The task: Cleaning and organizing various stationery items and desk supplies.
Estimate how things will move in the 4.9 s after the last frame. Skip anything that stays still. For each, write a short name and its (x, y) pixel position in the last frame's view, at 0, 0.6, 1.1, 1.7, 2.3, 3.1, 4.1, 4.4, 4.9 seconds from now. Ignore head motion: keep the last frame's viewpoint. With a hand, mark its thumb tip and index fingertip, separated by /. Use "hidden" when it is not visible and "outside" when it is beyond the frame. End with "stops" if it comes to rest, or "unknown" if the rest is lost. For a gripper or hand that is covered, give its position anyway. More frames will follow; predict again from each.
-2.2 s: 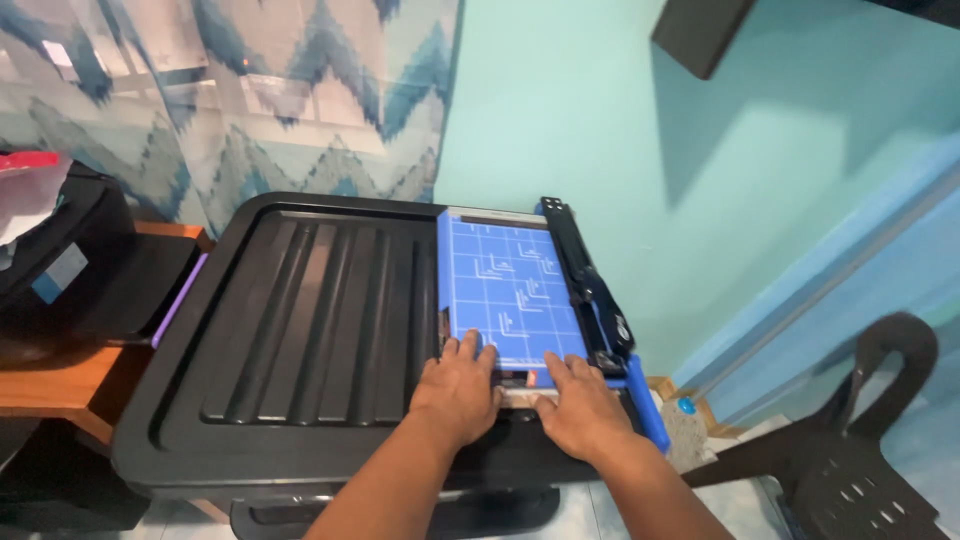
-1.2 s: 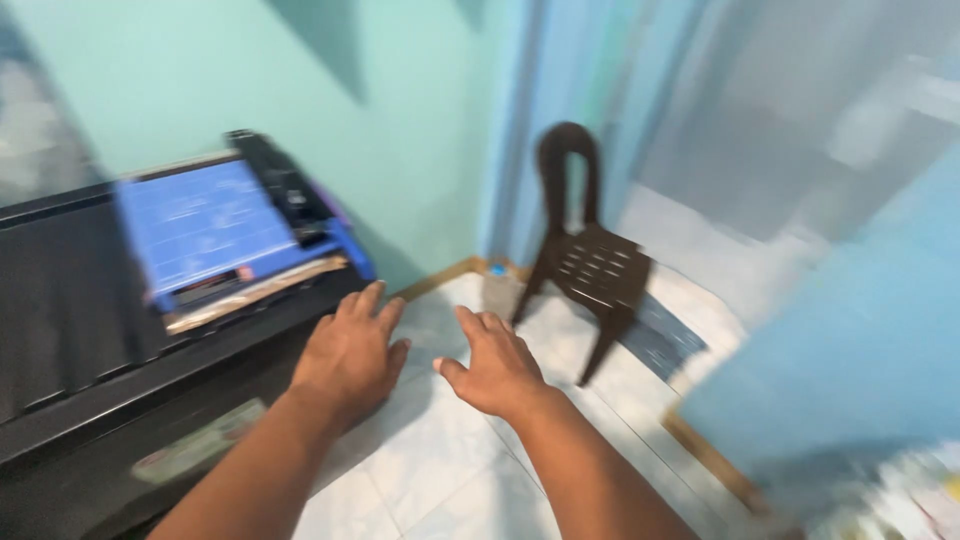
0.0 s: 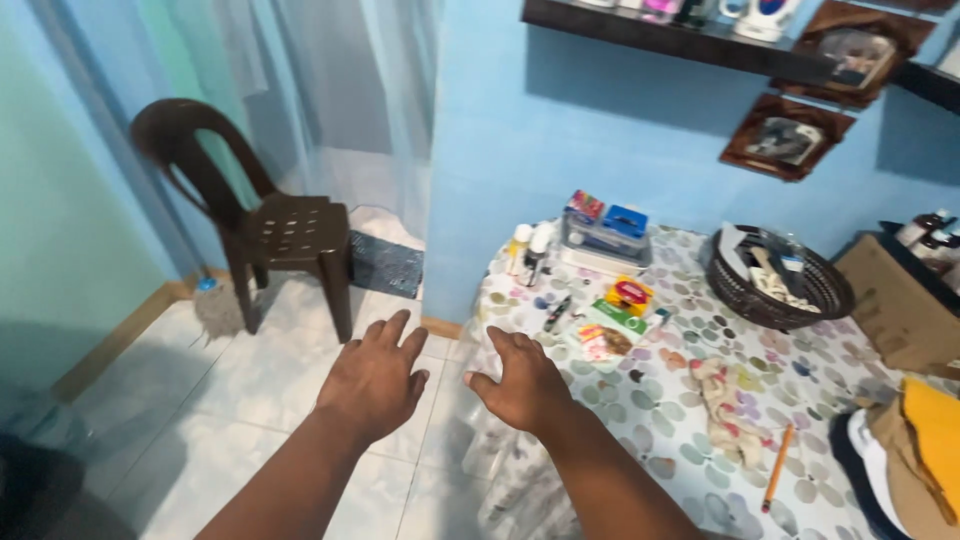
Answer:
black ink bottle with white cap: (534, 256) (534, 256) (534, 256) (534, 256) hidden hidden (609, 343) (630, 349) (690, 360)
beige cloth with red spots: (730, 408) (730, 408) (730, 408) (730, 408) (730, 408) (730, 408) (694, 370) (702, 395) (694, 389)
left hand: (420, 376)/(416, 330) (521, 362)/(516, 320) (535, 324)/(533, 292) (528, 279)/(525, 253) (546, 262)/(540, 232) (540, 258)/(543, 248) (603, 343)/(613, 304) (622, 361)/(640, 316) (683, 363)/(701, 327)
right hand: (470, 380)/(495, 329) (556, 365)/(570, 323) (567, 335)/(583, 303) (557, 285)/(569, 265) (568, 282)/(575, 266) (611, 307)/(624, 296) (703, 361)/(722, 347) (718, 404)/(730, 396) (712, 393)/(713, 374)

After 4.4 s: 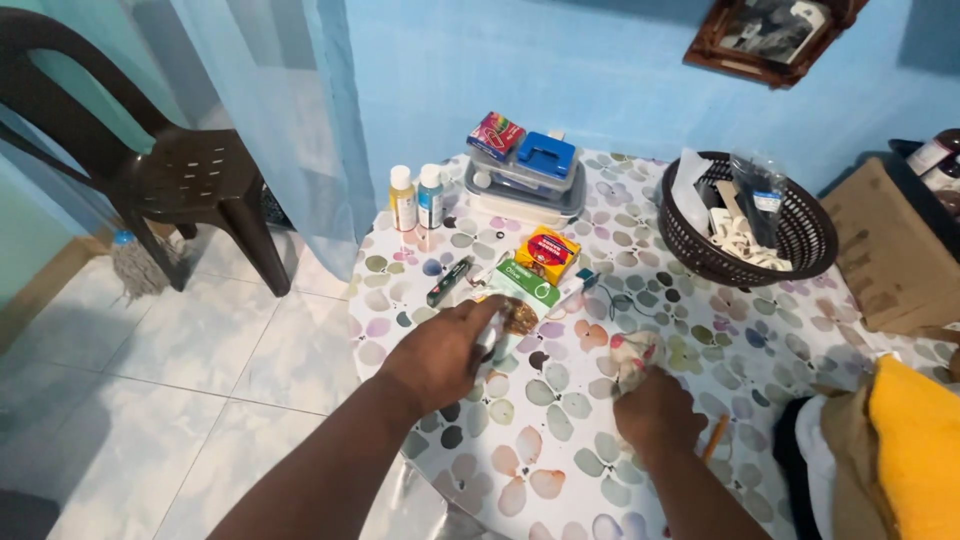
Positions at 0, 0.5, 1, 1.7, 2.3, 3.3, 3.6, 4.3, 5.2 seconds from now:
black ink bottle with white cap: (486, 342) (562, 356) (595, 360) (580, 367) (568, 372) (570, 370) (569, 372) (340, 254) outside
beige cloth with red spots: (633, 360) (622, 354) (611, 342) (568, 354) (549, 347) (561, 361) (558, 366) (365, 228) outside
left hand: (471, 360)/(503, 297) (552, 361)/(580, 311) (597, 379)/(588, 315) (583, 366)/(565, 355) (580, 371)/(565, 359) (578, 376)/(565, 359) (576, 377)/(564, 349) (333, 232)/(347, 222) outside
right hand: (625, 389)/(645, 376) (615, 379)/(624, 351) (625, 391)/(625, 368) (576, 351)/(572, 323) (573, 339)/(564, 333) (571, 344)/(574, 340) (568, 336)/(577, 325) (363, 245)/(353, 193) outside

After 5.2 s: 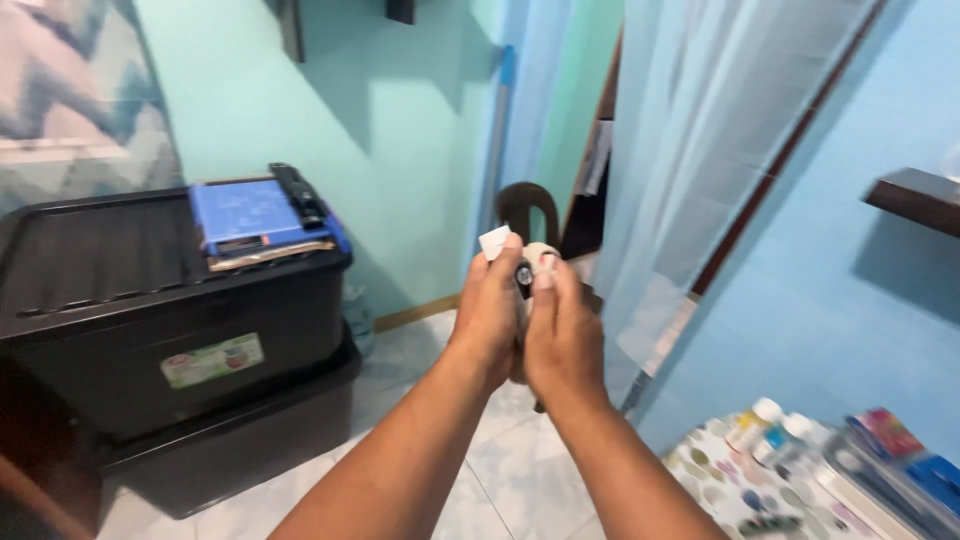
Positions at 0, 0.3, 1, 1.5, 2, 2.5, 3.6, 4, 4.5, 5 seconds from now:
black ink bottle with white cap: (516, 282) (471, 268) (411, 234) (329, 183) (230, 149) (175, 60) (195, 31) (206, 54) (215, 57) (286, 59)
beige cloth with red spots: (538, 278) (485, 306) (482, 257) (363, 228) (253, 206) (197, 75) (229, 119) (244, 137) (274, 149) (331, 100)
left hand: (510, 238)/(525, 246) (457, 227)/(472, 235) (368, 181)/(399, 199) (273, 121)/(322, 145) (177, 88)/(243, 114) (130, 6)/(184, 47) outside/(213, 20) (216, 21)/(220, 39) (238, 43)/(235, 52) (269, 26)/(293, 45)
right hand: (541, 274)/(543, 258) (505, 252)/(488, 269) (526, 222)/(495, 217) (393, 168)/(360, 181) (262, 139)/(264, 146) (196, 89)/(208, 69) (241, 65)/(228, 69) (253, 90)/(236, 92) (279, 106)/(266, 113) (327, 105)/(336, 101)

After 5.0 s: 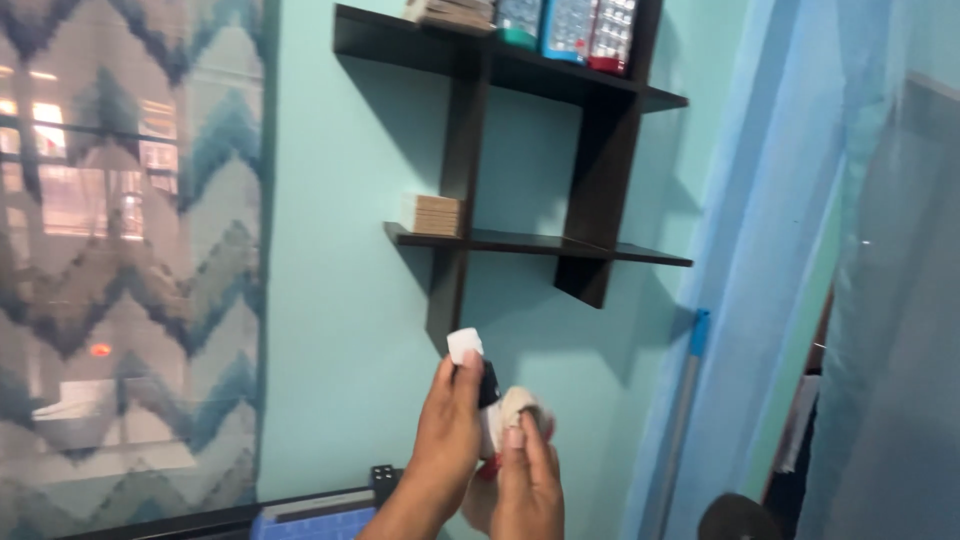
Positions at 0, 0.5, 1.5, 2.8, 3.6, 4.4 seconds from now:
black ink bottle with white cap: (482, 393) (555, 398) (522, 316) (692, 282) (696, 239) (684, 238)
beige cloth with red spots: (518, 420) (588, 374) (528, 372) (695, 309) (709, 264) (690, 253)
left hand: (468, 355)/(488, 366) (548, 358)/(579, 371) (510, 276)/(538, 301) (669, 243)/(701, 279) (696, 213)/(695, 238) (697, 228)/(679, 222)
right hand: (517, 435)/(520, 417) (581, 386)/(580, 362) (545, 359)/(540, 343) (697, 315)/(710, 294) (721, 244)/(705, 234) (716, 218)/(690, 215)

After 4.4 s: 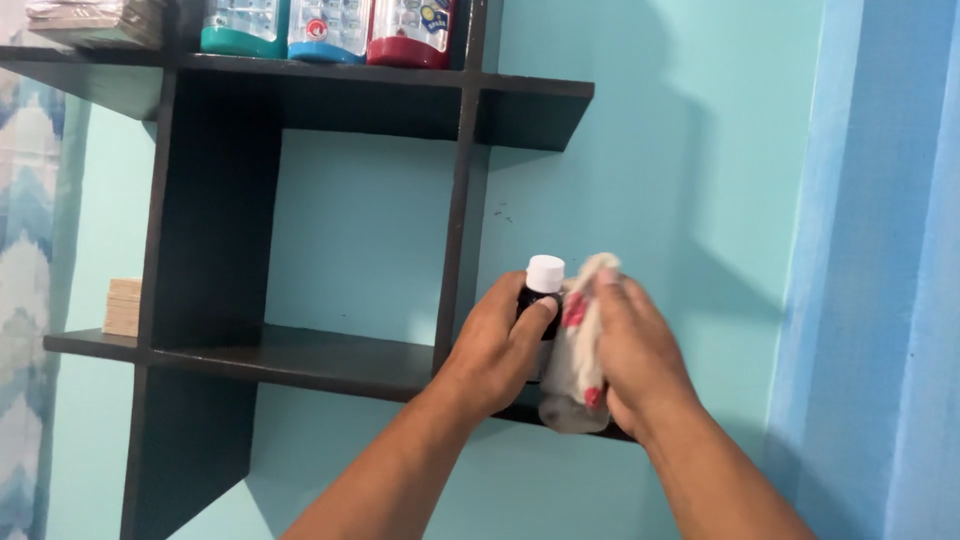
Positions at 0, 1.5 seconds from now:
black ink bottle with white cap: (538, 320) (498, 316)
beige cloth with red spots: (581, 348) (562, 356)
left hand: (545, 299)/(541, 290) (510, 316)/(485, 297)
right hand: (613, 274)/(580, 274) (553, 318)/(552, 302)

